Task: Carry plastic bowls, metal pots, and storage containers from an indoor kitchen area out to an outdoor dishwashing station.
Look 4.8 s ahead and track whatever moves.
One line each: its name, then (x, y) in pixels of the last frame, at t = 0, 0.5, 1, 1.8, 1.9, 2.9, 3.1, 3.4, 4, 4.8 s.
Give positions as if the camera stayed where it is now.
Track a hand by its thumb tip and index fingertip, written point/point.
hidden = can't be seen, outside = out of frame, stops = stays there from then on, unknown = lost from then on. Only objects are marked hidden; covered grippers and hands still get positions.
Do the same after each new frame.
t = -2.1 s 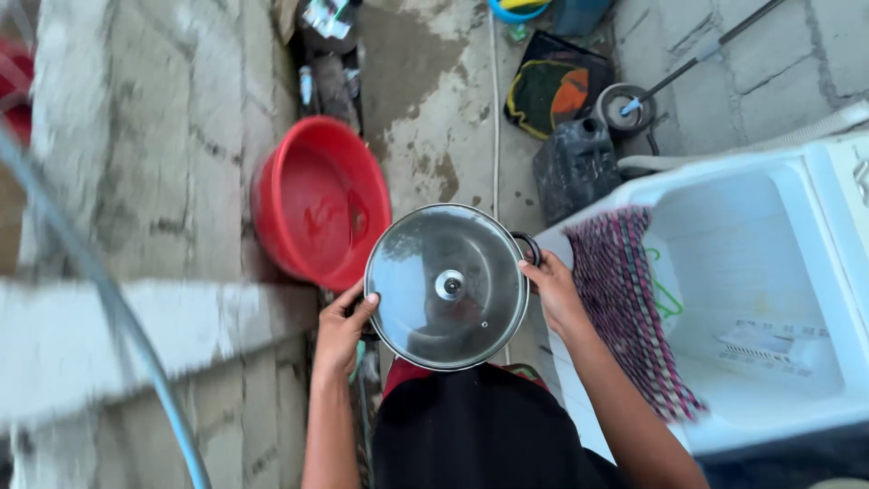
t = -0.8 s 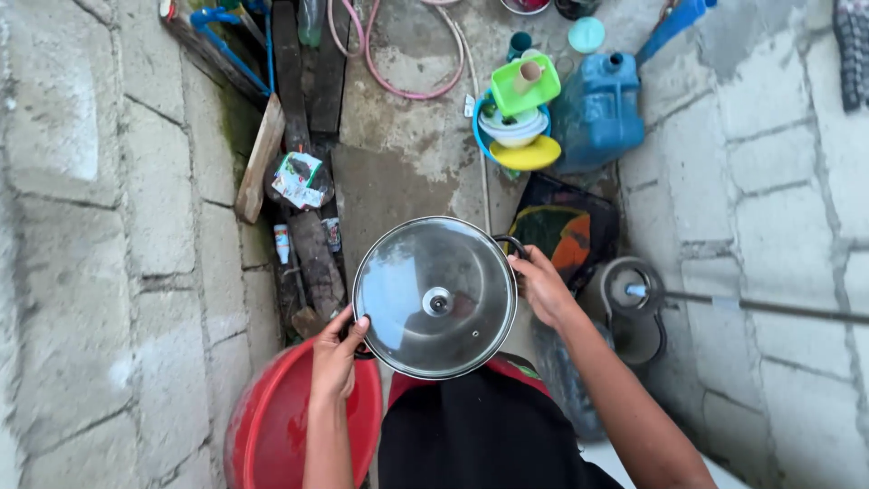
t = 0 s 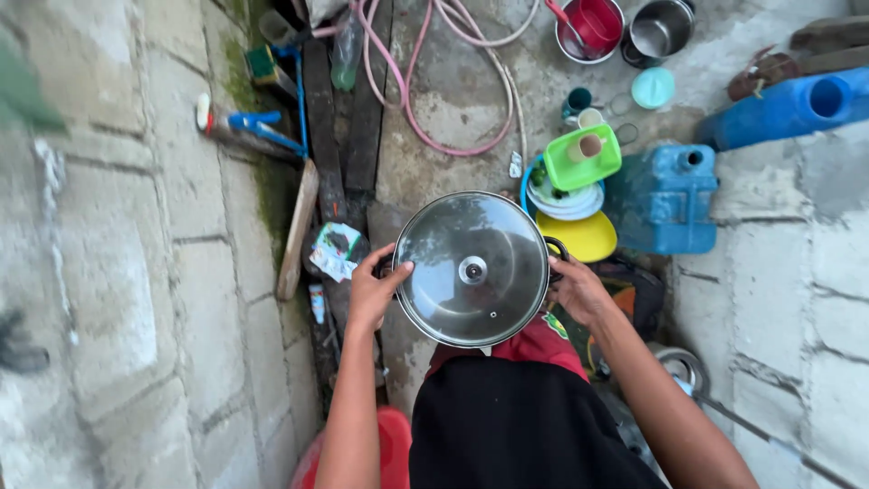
steel pot with glass lid: (471, 269) (519, 65) outside outside stops
left hand: (411, 267)/(397, 246) (454, 68)/(438, 57) outside outside outside (563, 28)/(570, 26) (570, 77)/(590, 75) (543, 148)/(559, 154) (498, 245)/(503, 257) (397, 271)/(393, 282)
right hand: (553, 259)/(543, 249) (593, 73)/(595, 67) outside/(599, 2) (512, 3)/(514, 9) (510, 3)/(512, 10) (542, 98)/(539, 101) (521, 135)/(519, 140) (458, 202)/(457, 204) (387, 189)/(386, 190) (364, 173)/(362, 175)

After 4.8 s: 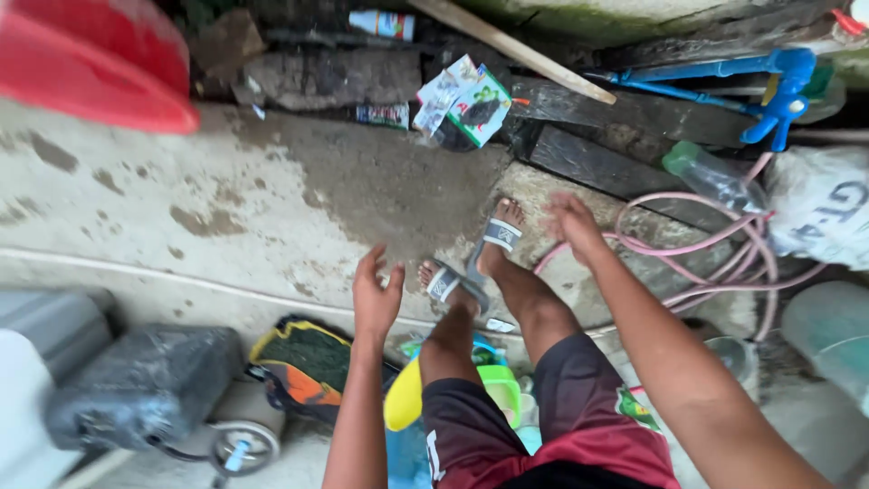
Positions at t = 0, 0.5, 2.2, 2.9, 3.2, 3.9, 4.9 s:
light wooden board: (513, 49) (513, 49) hidden (317, 26) (335, 32) (534, 65) (539, 47)
left hand: (398, 267)/(381, 247) (454, 141)/(451, 110) unknown
right hand: (551, 209)/(548, 196) (508, 156)/(507, 144) (585, 168)/(589, 163) (578, 198)/(583, 191) (581, 207)/(586, 201) (575, 204)/(579, 199) (559, 204)/(563, 196)

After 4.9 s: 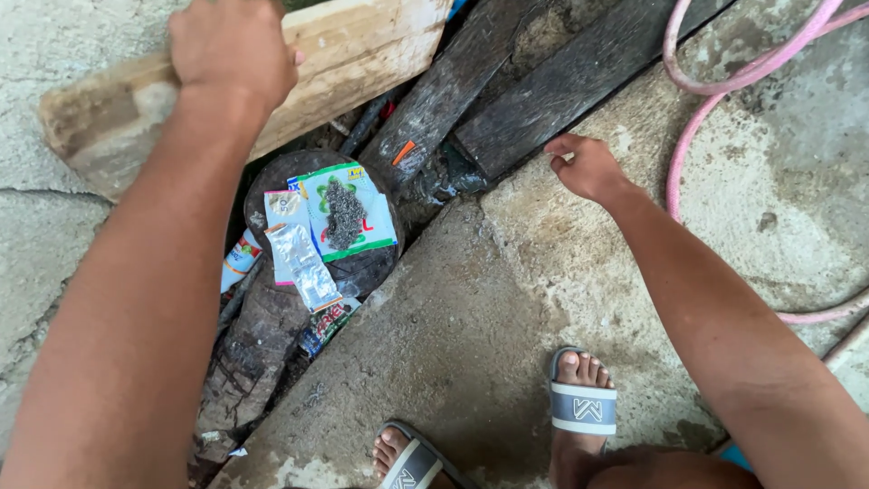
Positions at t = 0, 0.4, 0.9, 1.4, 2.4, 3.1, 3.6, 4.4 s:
light wooden board: (258, 88) (271, 89) (265, 96) (287, 95) (234, 86) (238, 104) (257, 107) (283, 119)
left hand: (301, 58)/(266, 34) (296, 73)/(265, 48) (303, 65)/(282, 50) (329, 63)/(307, 43) (261, 71)/(237, 39) (265, 91)/(245, 50) (272, 101)/(256, 68) (243, 282)/(213, 254)
right hand: (554, 165)/(546, 153) (545, 164)/(539, 153) (551, 173)/(542, 160) (536, 178)/(527, 167) (547, 186)/(539, 171) (557, 191)/(545, 178) (556, 193)/(545, 179) (546, 193)/(539, 178)

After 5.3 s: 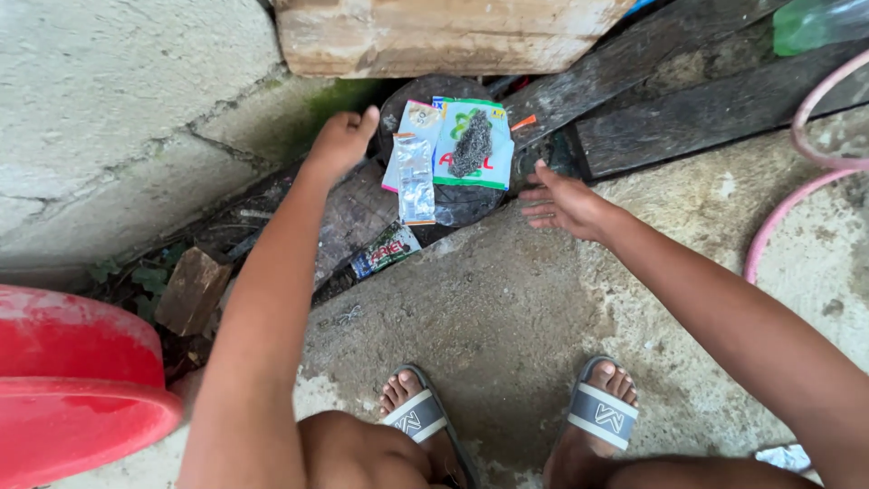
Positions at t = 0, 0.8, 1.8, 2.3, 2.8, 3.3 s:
round dark wood block topped with sachets and a scourer: (445, 153) (457, 153) (388, 215) (274, 308) (280, 305) (245, 312)
large red plastic basin: (79, 387) (79, 387) (79, 387) (79, 387) (79, 387) outside
left hand: (377, 114)/(358, 124) (376, 102)/(403, 119) (289, 191)/(317, 184) (200, 296)/(218, 284) (208, 314)/(220, 308) (51, 312)/(29, 328)
right hand: (538, 165)/(527, 178) (513, 134)/(493, 139) (444, 193)/(434, 198) (325, 262)/(321, 271) (328, 264)/(335, 263) (425, 191)/(427, 189)

